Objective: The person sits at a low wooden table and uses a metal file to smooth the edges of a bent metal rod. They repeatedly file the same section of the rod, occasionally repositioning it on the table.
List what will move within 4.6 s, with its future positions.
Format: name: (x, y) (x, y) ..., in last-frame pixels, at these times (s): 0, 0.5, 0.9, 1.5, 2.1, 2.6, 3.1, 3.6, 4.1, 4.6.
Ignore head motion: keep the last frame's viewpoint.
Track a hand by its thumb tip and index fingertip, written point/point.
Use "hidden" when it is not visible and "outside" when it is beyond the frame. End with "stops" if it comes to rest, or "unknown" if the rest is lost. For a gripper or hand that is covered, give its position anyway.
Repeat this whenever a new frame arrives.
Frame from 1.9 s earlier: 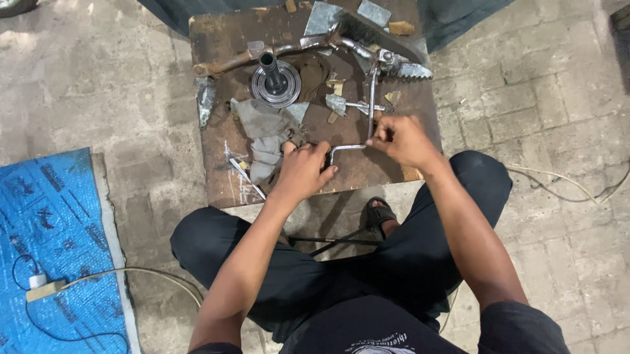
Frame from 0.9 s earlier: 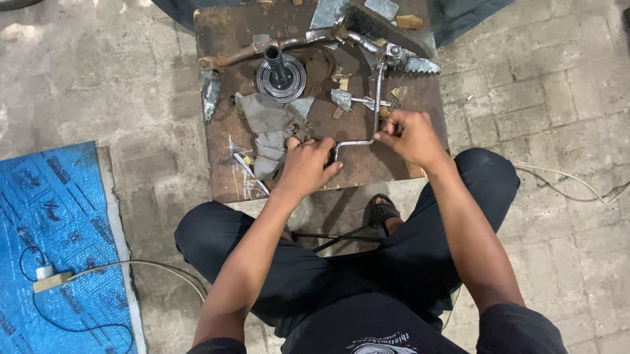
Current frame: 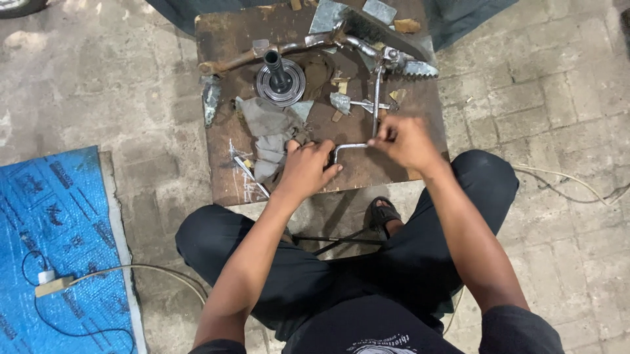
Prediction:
right hand: (374, 144)/(383, 139) (375, 139)/(384, 133) (373, 143)/(379, 136) (374, 142)/(372, 135) (374, 139)/(372, 132) (374, 139)/(370, 134) (372, 136)/(368, 134) (376, 143)/(370, 135) (374, 145)/(372, 140) (364, 147)/(362, 141)

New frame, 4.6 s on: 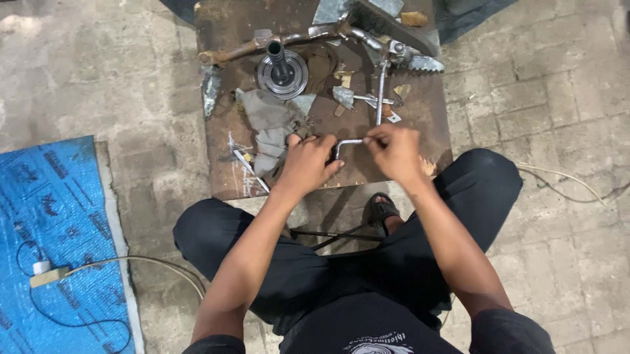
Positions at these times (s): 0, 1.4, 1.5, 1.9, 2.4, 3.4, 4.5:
small piece of sandpaper: (369, 138) (370, 136) (356, 138) (371, 135) (378, 135) (366, 139) (359, 140)
left hand: (336, 163)/(333, 146) (334, 162)/(333, 145) (334, 162)/(332, 145) (335, 163)/(333, 146) (334, 162)/(332, 145) (335, 162)/(332, 146) (344, 160)/(336, 164)
right hand: (367, 142)/(365, 136) (366, 140)/(364, 135) (355, 141)/(352, 135) (370, 141)/(368, 135) (376, 139)/(376, 134) (365, 145)/(364, 140) (362, 142)/(361, 138)

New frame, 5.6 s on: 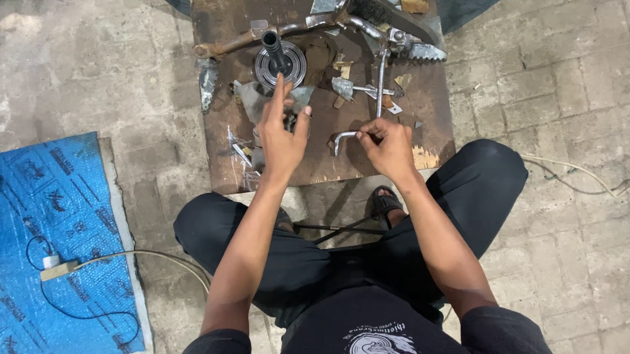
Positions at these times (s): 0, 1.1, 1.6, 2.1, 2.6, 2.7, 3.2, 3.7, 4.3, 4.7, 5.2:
small piece of sandpaper: (360, 133) (366, 131) (349, 138) (346, 139) (374, 130) (374, 130) (372, 131) (379, 126) (380, 126) (373, 128) (372, 130)
left hand: (304, 109)/(284, 78) (340, 153)/(333, 145) (344, 145)/(340, 138) (342, 142)/(332, 142) (338, 154)/(337, 140) (339, 154)/(340, 140) stops
right hand: (361, 136)/(360, 131) (366, 135)/(367, 130) (355, 140)/(354, 133) (351, 141)/(350, 138) (376, 132)/(376, 131) (375, 132)/(375, 131) (375, 131)/(372, 129) (383, 127)/(383, 123) (380, 129)/(381, 126) (374, 131)/(375, 128) (372, 130)/(374, 127)

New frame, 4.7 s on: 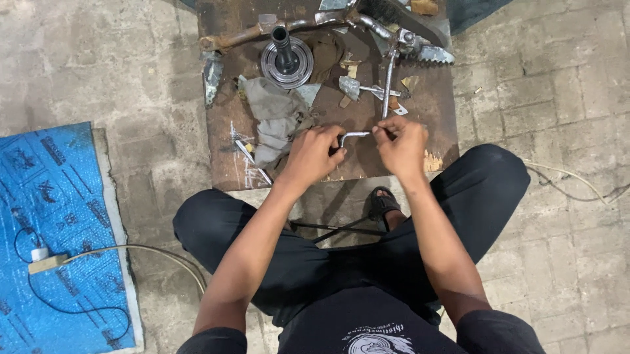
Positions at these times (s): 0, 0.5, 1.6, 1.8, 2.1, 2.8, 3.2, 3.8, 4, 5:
small piece of sandpaper: (376, 127) (376, 128) (374, 127) (372, 126) (360, 129) (386, 128) (373, 130) (370, 128) (341, 135) (343, 133)
left hand: (341, 153)/(343, 136) (342, 153)/(345, 137) (342, 153)/(345, 138) (342, 152)/(344, 136) (342, 153)/(344, 136) (341, 152)/(345, 136) (341, 152)/(344, 137) (342, 153)/(346, 132) (339, 153)/(344, 119) (339, 154)/(344, 117)
right hand: (378, 130)/(379, 127) (376, 129)/(378, 126) (373, 129)/(373, 125) (372, 130)/(373, 125) (362, 130)/(364, 125) (382, 131)/(384, 128) (372, 133)/(373, 131) (367, 131)/(368, 129) (341, 137)/(342, 133) (340, 136)/(342, 134)

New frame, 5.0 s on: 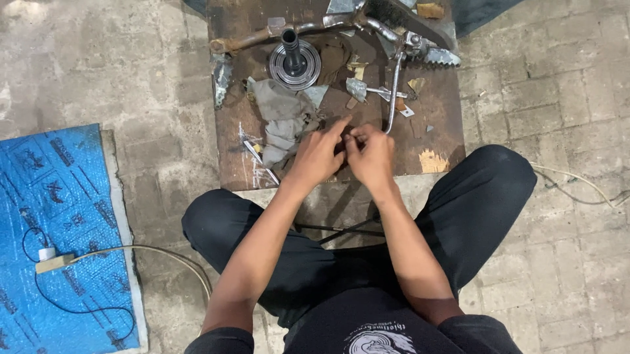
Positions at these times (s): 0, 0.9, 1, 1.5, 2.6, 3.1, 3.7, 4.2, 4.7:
small piece of sandpaper: (348, 136) (355, 132) (358, 128) (349, 132) (349, 133) (356, 127) (366, 127) (390, 126) (384, 127)
right hand: (346, 138)/(347, 136) (356, 132)/(356, 131) (358, 131)/(357, 130) (352, 139)/(351, 136) (350, 137)/(352, 136) (355, 131)/(355, 129) (365, 131)/(365, 128) (388, 133)/(389, 131) (380, 132)/(382, 131)

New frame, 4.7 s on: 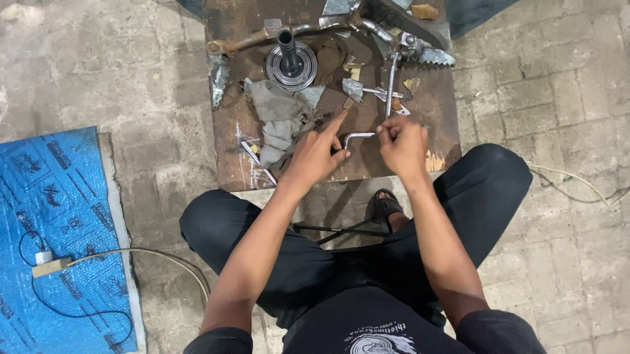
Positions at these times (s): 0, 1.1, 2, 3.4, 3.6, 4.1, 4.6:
small piece of sandpaper: (380, 128) (348, 137) (375, 127) (355, 139) (356, 139) (347, 143) (348, 141)
right hand: (377, 133)/(378, 131) (348, 138)/(350, 137) (374, 131)/(376, 130) (356, 141)/(358, 138) (355, 142)/(358, 140) (348, 143)/(347, 140) (350, 141)/(353, 144)

